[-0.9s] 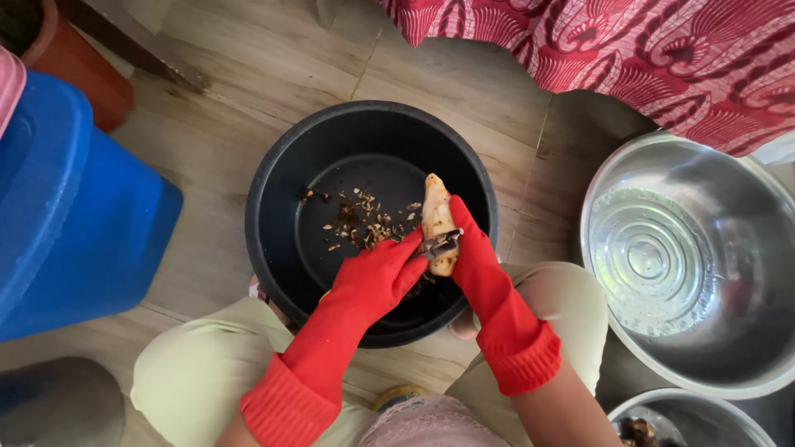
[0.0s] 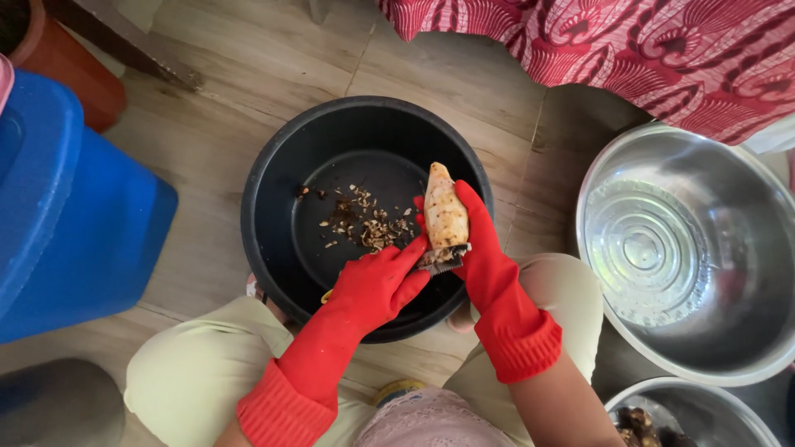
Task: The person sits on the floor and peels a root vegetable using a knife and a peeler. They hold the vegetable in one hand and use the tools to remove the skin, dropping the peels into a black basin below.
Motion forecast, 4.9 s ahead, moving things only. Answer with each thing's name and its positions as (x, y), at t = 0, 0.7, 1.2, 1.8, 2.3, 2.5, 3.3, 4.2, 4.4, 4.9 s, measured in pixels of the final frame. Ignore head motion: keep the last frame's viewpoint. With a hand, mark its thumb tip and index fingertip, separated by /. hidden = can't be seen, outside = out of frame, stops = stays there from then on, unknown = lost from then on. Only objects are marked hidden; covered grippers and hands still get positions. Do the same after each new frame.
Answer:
pale peeled root vegetable: (445, 215) (443, 221) (435, 226) (429, 238) (420, 250) (423, 244) (427, 225) (444, 220) (446, 219) (441, 225)
metal vegetable peeler: (440, 258) (408, 214) (428, 229) (418, 223) (388, 203) (408, 221) (373, 207) (441, 262) (444, 261) (429, 226)
left hand: (424, 275)/(427, 238) (416, 227)/(411, 217) (409, 248)/(412, 224) (399, 241)/(401, 220) (384, 231)/(379, 204) (389, 238)/(389, 213) (375, 223)/(371, 214) (429, 283)/(427, 245) (432, 282)/(428, 246) (419, 241)/(415, 216)
right hand: (460, 182)/(430, 192) (459, 184)/(425, 199) (449, 191)/(419, 210) (439, 214)/(404, 217) (423, 222)/(398, 226) (421, 238)/(398, 220) (444, 194)/(414, 195) (451, 201)/(426, 202) (469, 205)/(445, 200) (461, 199)/(424, 200)

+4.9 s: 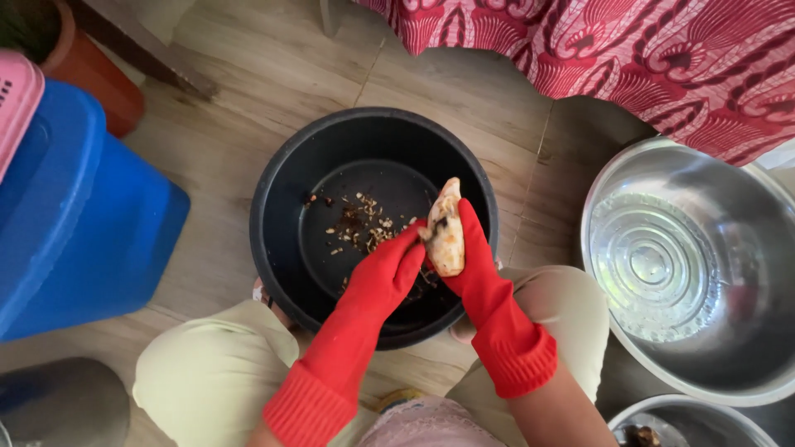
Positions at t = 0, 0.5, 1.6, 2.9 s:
pale peeled root vegetable: (446, 230) (436, 232) (438, 226) (421, 236)
metal vegetable peeler: (434, 230) (427, 233) (422, 215) (417, 212)
left hand: (423, 244)/(420, 220) (411, 254)/(413, 227) (420, 240)/(412, 219) (403, 231)/(402, 214)
right hand: (466, 205)/(429, 205) (443, 205)/(426, 214) (446, 192)/(453, 197) (427, 213)/(412, 212)

